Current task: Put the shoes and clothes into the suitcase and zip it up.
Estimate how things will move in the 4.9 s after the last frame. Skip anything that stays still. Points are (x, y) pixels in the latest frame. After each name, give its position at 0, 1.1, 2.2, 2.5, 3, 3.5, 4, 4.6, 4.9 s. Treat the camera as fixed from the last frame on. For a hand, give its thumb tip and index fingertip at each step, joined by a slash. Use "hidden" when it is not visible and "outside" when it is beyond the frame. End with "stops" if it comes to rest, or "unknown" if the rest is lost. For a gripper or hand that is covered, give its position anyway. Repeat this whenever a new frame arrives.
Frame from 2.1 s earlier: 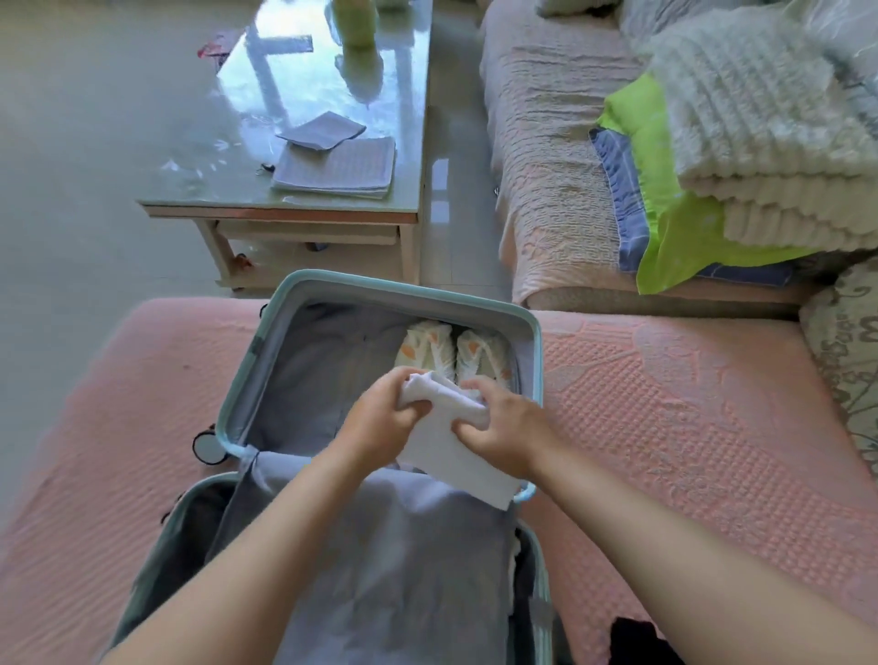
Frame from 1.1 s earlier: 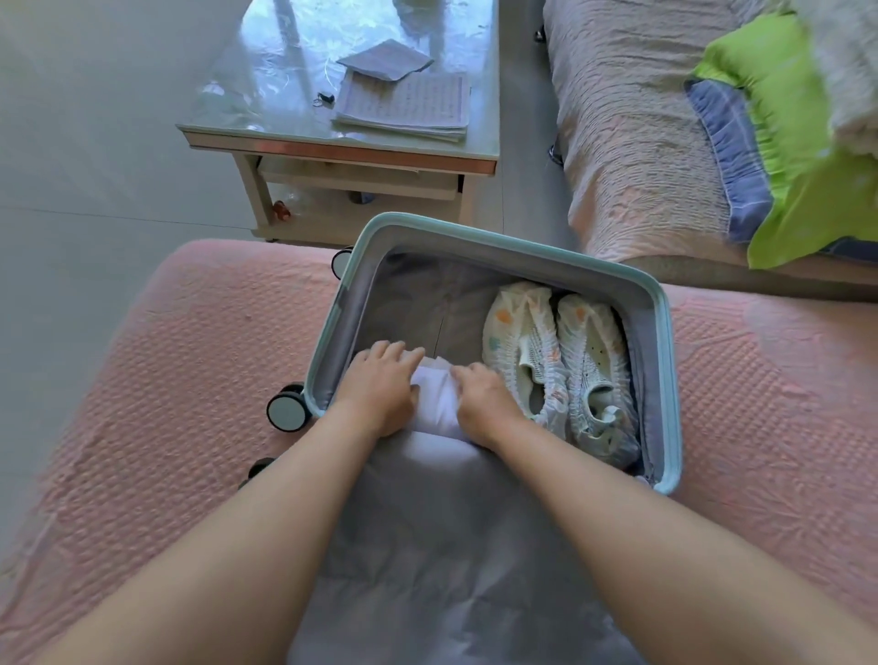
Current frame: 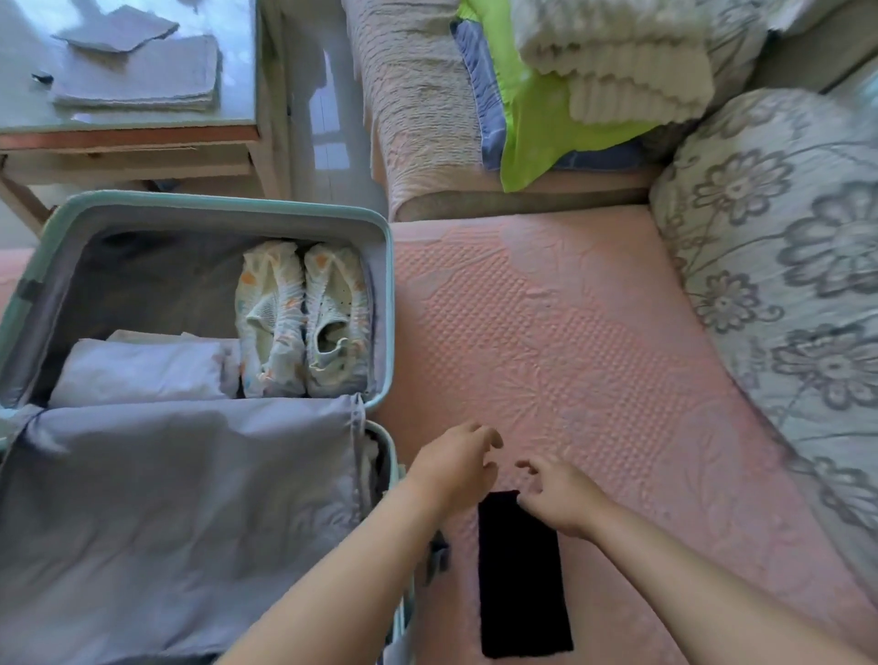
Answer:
folded black garment: (523, 576) (287, 347) (86, 300) (107, 301) (100, 308) stops
left hand: (490, 459)/(498, 438) (276, 331)/(286, 327) (111, 360)/(107, 352) (145, 344)/(123, 295) (131, 358)/(142, 342) (284, 467)/(283, 410) (287, 484)/(284, 420) (250, 394)/(247, 375) (136, 257)/(158, 242)
right hand: (521, 499)/(515, 464) (343, 360)/(324, 342) (183, 321)/(149, 295) (176, 327)/(144, 285) (181, 347)/(172, 313) (377, 452)/(304, 422) (333, 465)/(331, 468) (258, 299)/(269, 304) (334, 237)/(343, 257)

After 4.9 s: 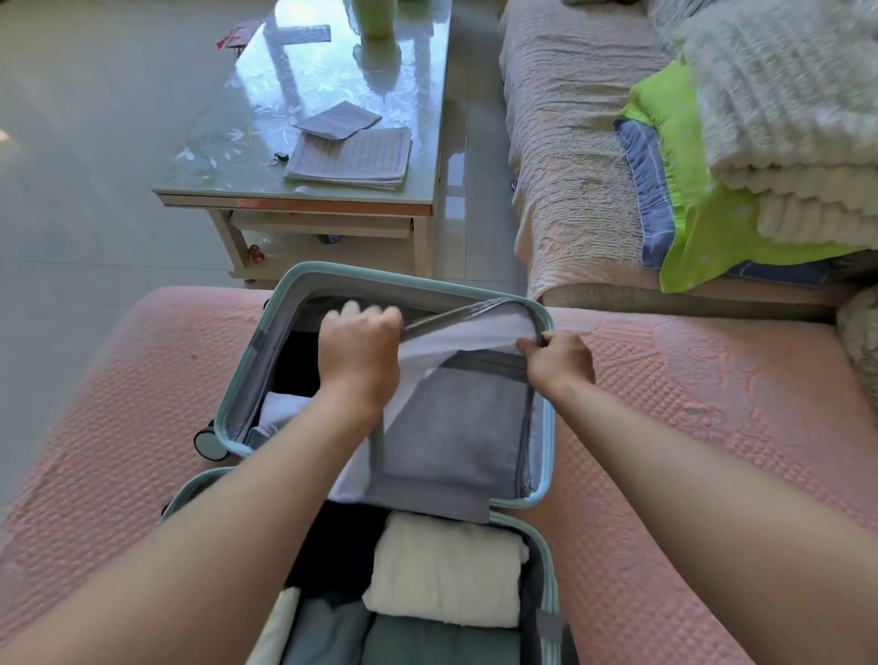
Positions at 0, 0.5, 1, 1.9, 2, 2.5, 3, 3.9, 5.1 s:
left hand: (374, 343)/(390, 330) (429, 393)/(439, 338) (502, 477)/(500, 443) (532, 392)/(530, 386) (527, 383)/(529, 385) (528, 326)/(522, 330) (516, 313)/(509, 321) (514, 382)/(507, 339) (434, 301)/(435, 301)
right hand: (523, 337)/(526, 357) (524, 375)/(543, 352) (520, 484)/(522, 469) (533, 377)/(534, 375) (538, 378)/(535, 368) (525, 334)/(534, 341) (515, 318)/(521, 322) (526, 335)/(527, 335) (487, 308)/(473, 306)

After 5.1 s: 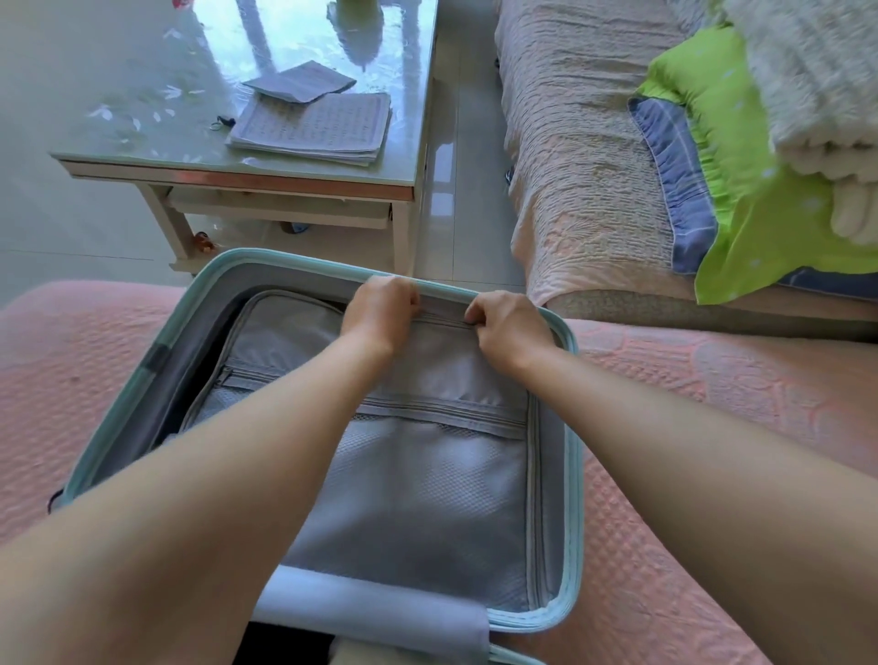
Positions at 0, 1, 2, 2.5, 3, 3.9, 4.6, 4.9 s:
left hand: (411, 309)/(414, 309) (177, 334)/(197, 331) (107, 591)/(112, 539) outside outside outside outside outside
right hand: (484, 321)/(465, 318) (251, 346)/(230, 289) (174, 563)/(171, 503) outside outside outside outside outside

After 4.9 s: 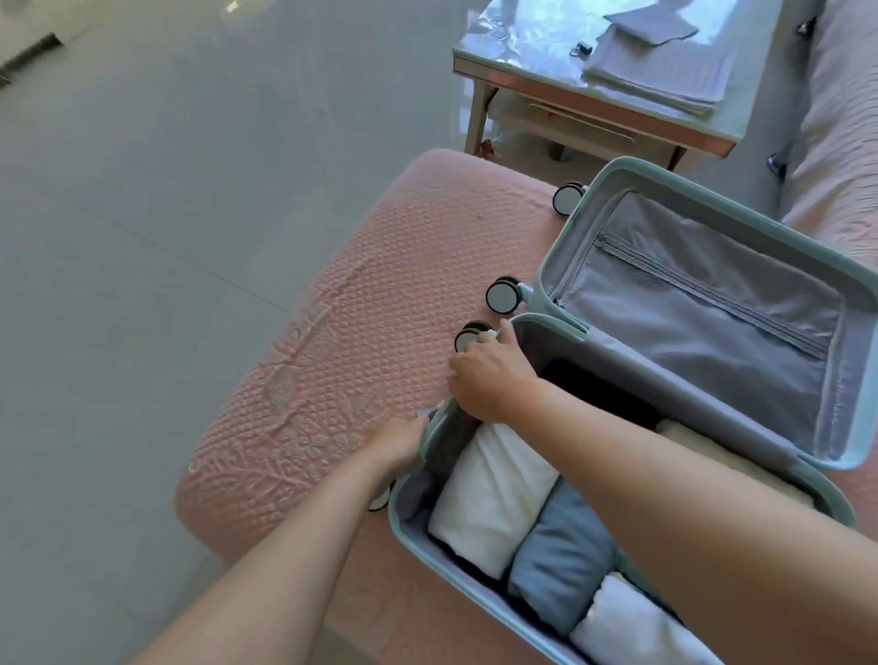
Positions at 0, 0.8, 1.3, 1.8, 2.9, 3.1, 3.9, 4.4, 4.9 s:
light blue hard-shell suitcase: (645, 411) (645, 411) (645, 411) (645, 411) (645, 411) (645, 411) (645, 411) (645, 411) (740, 447)
left hand: (428, 416)/(429, 443) (578, 487)/(562, 482) (596, 499)/(581, 480) (574, 492)/(578, 495) (631, 482)/(647, 500) (638, 489)/(650, 503) (665, 497)/(636, 490) (735, 431)/(762, 389) (813, 460)/(822, 449)
right hand: (459, 372)/(465, 371) (655, 489)/(615, 468) (698, 577)/(691, 556) (680, 573)/(673, 566) (646, 504)/(651, 517) (643, 503)/(651, 518) (677, 524)/(640, 484) (812, 479)/(809, 439) outside

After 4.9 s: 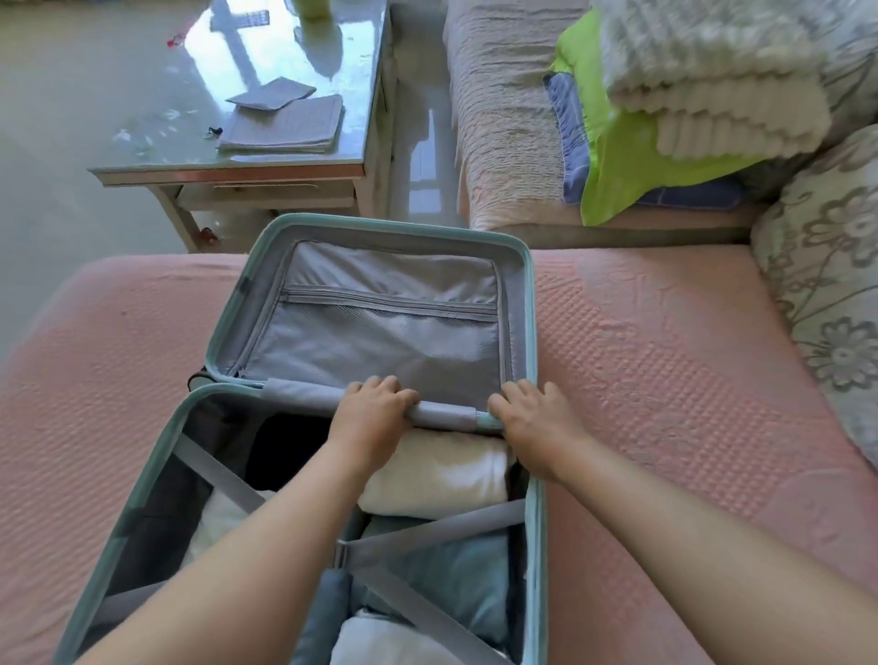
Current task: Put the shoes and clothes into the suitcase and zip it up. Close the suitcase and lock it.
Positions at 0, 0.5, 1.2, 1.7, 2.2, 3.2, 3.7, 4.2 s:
light blue hard-shell suitcase: (350, 425) (502, 407) (557, 384) (627, 437) outside (470, 587) (500, 586) outside
left hand: (401, 407)/(418, 392) (586, 356)/(582, 347) (630, 241)/(678, 164) (728, 205)/(759, 182) outside/(810, 483) (718, 484)/(669, 463) (724, 532)/(692, 545) outside
right hand: (525, 424)/(498, 403) (637, 378)/(642, 360) (721, 312)/(709, 292) (807, 391)/(865, 304) outside/(855, 481) (712, 490)/(670, 487) (672, 520)/(634, 495) outside/(722, 653)

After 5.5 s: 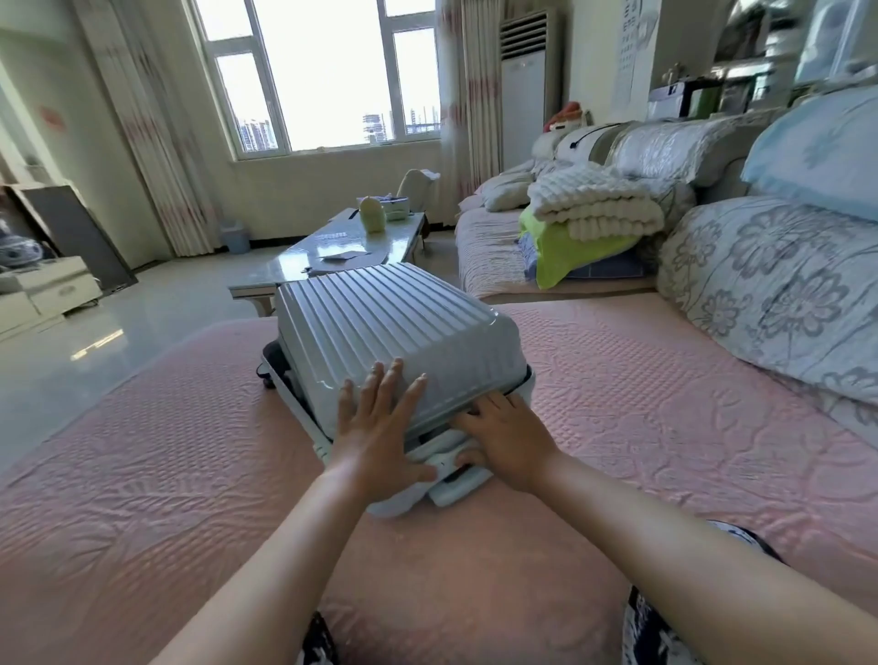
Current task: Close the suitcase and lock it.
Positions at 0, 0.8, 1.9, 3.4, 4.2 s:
light blue hard-shell suitcase: (398, 377) (383, 365) (382, 369) (346, 380) (343, 380)
left hand: (440, 462)/(415, 368) (309, 345)/(299, 362) (498, 389)/(474, 317) (457, 404)/(461, 427) (428, 410)/(394, 331)
right hand: (454, 454)/(456, 427) (385, 416)/(352, 327) (506, 365)/(482, 355) (465, 419)/(475, 440) (472, 410)/(476, 430)

